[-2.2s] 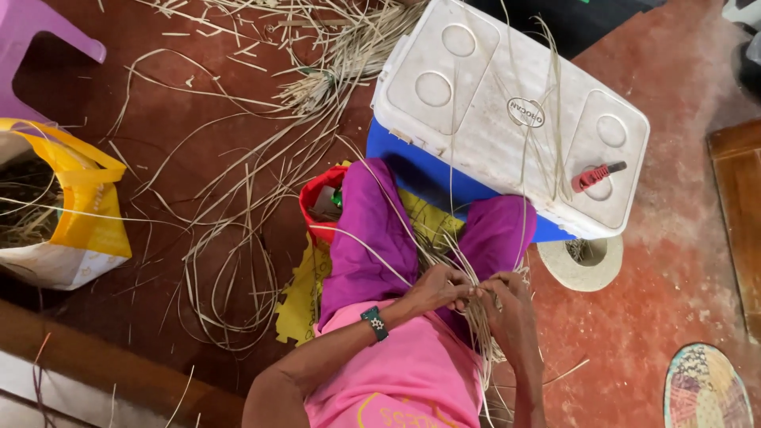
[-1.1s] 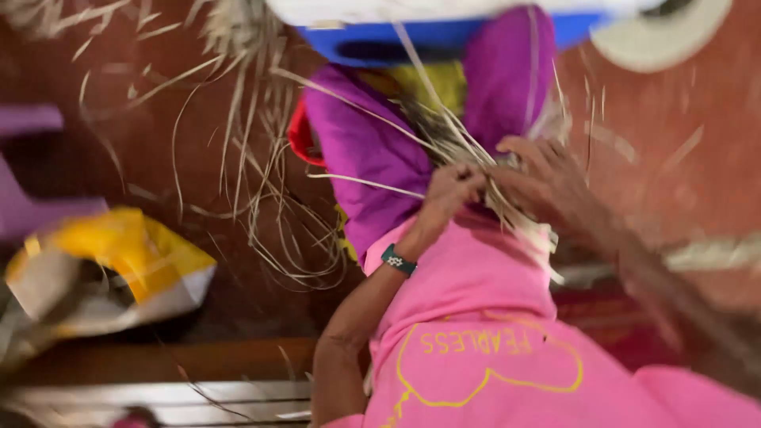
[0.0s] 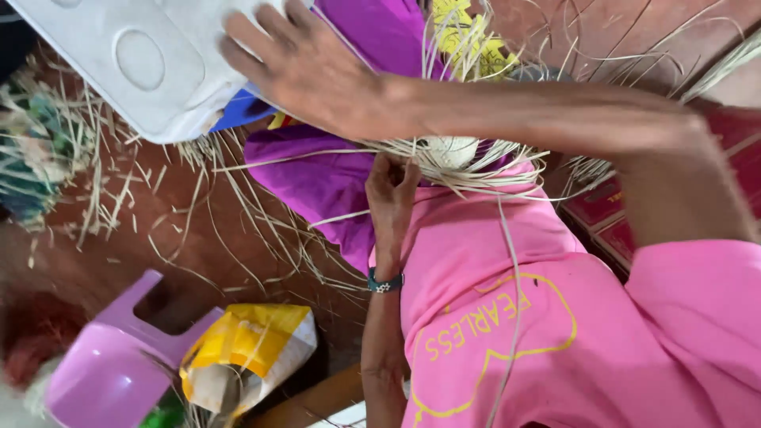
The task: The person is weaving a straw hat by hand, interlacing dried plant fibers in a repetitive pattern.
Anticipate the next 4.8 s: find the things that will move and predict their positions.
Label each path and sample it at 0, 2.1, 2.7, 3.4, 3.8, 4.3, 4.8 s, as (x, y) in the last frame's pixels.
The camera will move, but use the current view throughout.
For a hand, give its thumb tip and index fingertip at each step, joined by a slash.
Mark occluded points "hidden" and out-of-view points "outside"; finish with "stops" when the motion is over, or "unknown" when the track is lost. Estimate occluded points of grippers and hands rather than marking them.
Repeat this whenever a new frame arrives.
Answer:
partly woven straw hat with loose fibers: (449, 151) (403, 77) (424, 101) (417, 130) (428, 106) (408, 112) (402, 108)
left hand: (413, 162)/(405, 171) (399, 108)/(403, 128) (428, 121)/(425, 133) (410, 161)/(389, 135) (410, 136)/(359, 99) (396, 136)/(349, 100) (385, 131)/(341, 94)
right hand: (290, 64)/(259, 54) (573, 66)/(543, 20) (440, 114)/(423, 113) (415, 161)/(400, 156) (386, 167)/(396, 165) (417, 203)/(416, 121) (404, 187)/(405, 120)

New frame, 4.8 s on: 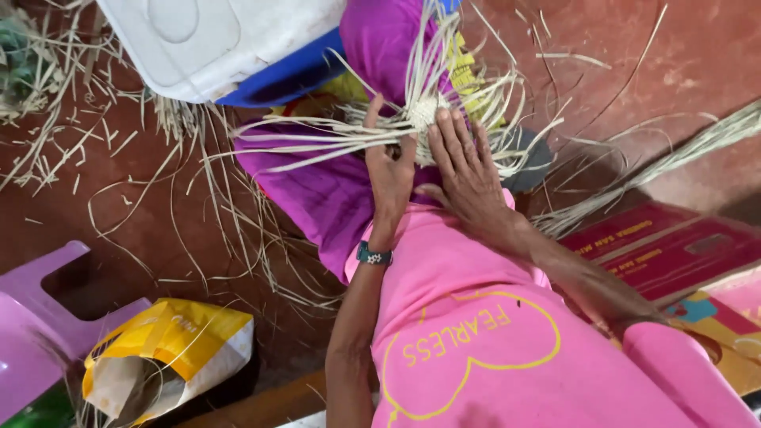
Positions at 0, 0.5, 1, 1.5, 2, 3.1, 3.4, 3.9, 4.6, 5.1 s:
partly woven straw hat with loose fibers: (426, 115) (426, 117) (422, 119) (422, 119) (430, 114) (428, 118) (439, 112) (432, 119) (439, 132) (434, 136)
left hand: (405, 133)/(374, 90) (400, 131)/(370, 100) (380, 180)/(358, 159) (409, 132)/(397, 122) (403, 124)/(399, 117) (414, 143)/(420, 146) (428, 137)/(434, 148) (407, 157)/(408, 159) (422, 160)/(419, 172) (414, 160)/(418, 156)
right hand: (410, 188)/(428, 126) (407, 178)/(412, 128) (402, 172)/(408, 138) (405, 173)/(425, 132) (402, 170)/(420, 129) (435, 168)/(426, 141) (458, 167)/(444, 140) (454, 168)/(439, 151) (440, 142)/(451, 125) (428, 137)/(441, 133)

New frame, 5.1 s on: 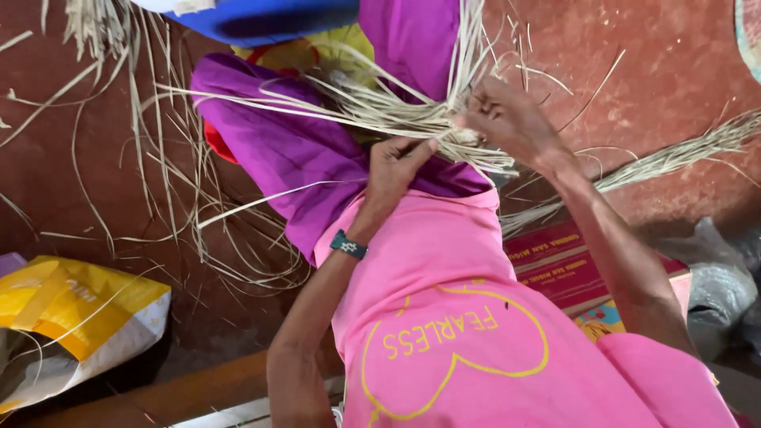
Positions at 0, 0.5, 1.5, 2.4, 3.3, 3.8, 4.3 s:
partly woven straw hat with loose fibers: (461, 119) (458, 106) (457, 103) (457, 122) (456, 117) (453, 116) (450, 121)
left hand: (434, 141)/(437, 136) (422, 148)/(426, 162) (427, 149)/(429, 154) (429, 147)/(432, 147) (428, 148)/(434, 150) (423, 149)/(429, 148) (420, 148)/(424, 146)
right hand: (455, 118)/(470, 116) (400, 136)/(407, 140) (411, 144)/(420, 139) (469, 163)/(458, 170) (439, 158)/(449, 158) (433, 155)/(445, 152) (424, 167)/(435, 163)

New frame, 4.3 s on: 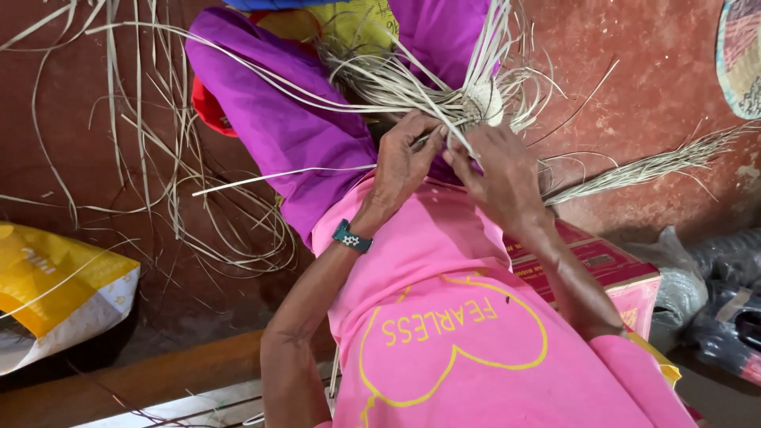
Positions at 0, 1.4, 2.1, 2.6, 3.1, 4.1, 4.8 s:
partly woven straw hat with loose fibers: (480, 105) (470, 96) (477, 108) (481, 115) (479, 125) (484, 86) (486, 83)
left hand: (445, 131)/(450, 129) (435, 137)/(435, 132) (450, 131)/(444, 140) (449, 131)/(437, 126) (453, 137)/(447, 142) (462, 119)/(458, 122) (464, 121)/(459, 124)
right hand: (448, 151)/(459, 147) (442, 125)/(447, 115) (473, 152)/(469, 154) (503, 136)/(511, 134) (483, 150)/(489, 157) (488, 115)/(486, 103) (473, 134)/(475, 118)

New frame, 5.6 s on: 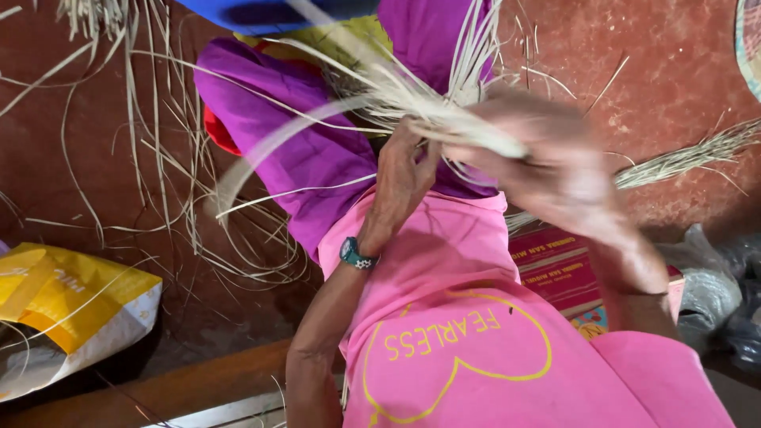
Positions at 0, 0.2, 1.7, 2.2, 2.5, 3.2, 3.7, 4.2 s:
partly woven straw hat with loose fibers: (459, 109) (461, 110) (466, 120) (469, 117) (470, 116) (471, 117) (470, 116) (471, 122)
right hand: (453, 142)/(459, 130) (457, 122)/(462, 111) (460, 147)/(459, 160) (467, 147)/(492, 146) (469, 152)/(488, 157) (463, 155)/(471, 156) (477, 148)/(476, 145) (478, 160)/(478, 151)

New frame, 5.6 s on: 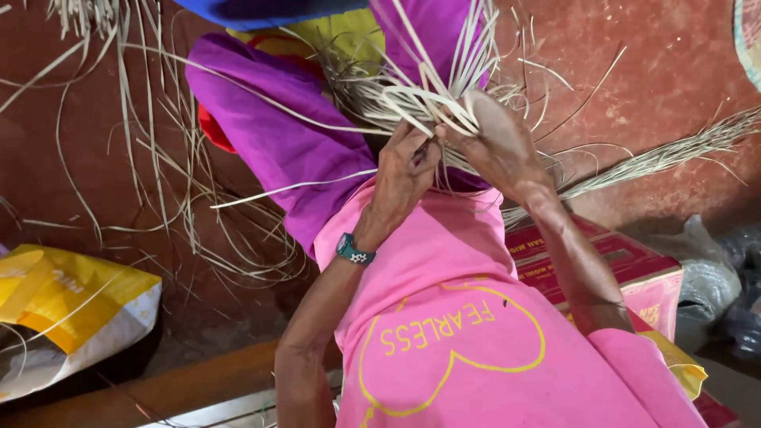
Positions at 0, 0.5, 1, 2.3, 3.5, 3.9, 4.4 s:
partly woven straw hat with loose fibers: (459, 112) (454, 110) (463, 114) (430, 112) (447, 118) (462, 114) (468, 125)
left hand: (444, 137)/(447, 129) (429, 139)/(430, 133) (441, 138)/(437, 146) (429, 144)/(420, 125) (433, 140)/(433, 125) (440, 147)/(439, 138) (457, 133)/(457, 138)
right hand: (430, 131)/(446, 114) (446, 139)/(447, 128) (467, 132)/(470, 142) (441, 146)/(435, 108) (438, 140)/(448, 127) (489, 124)/(479, 109) (468, 142)/(465, 151)

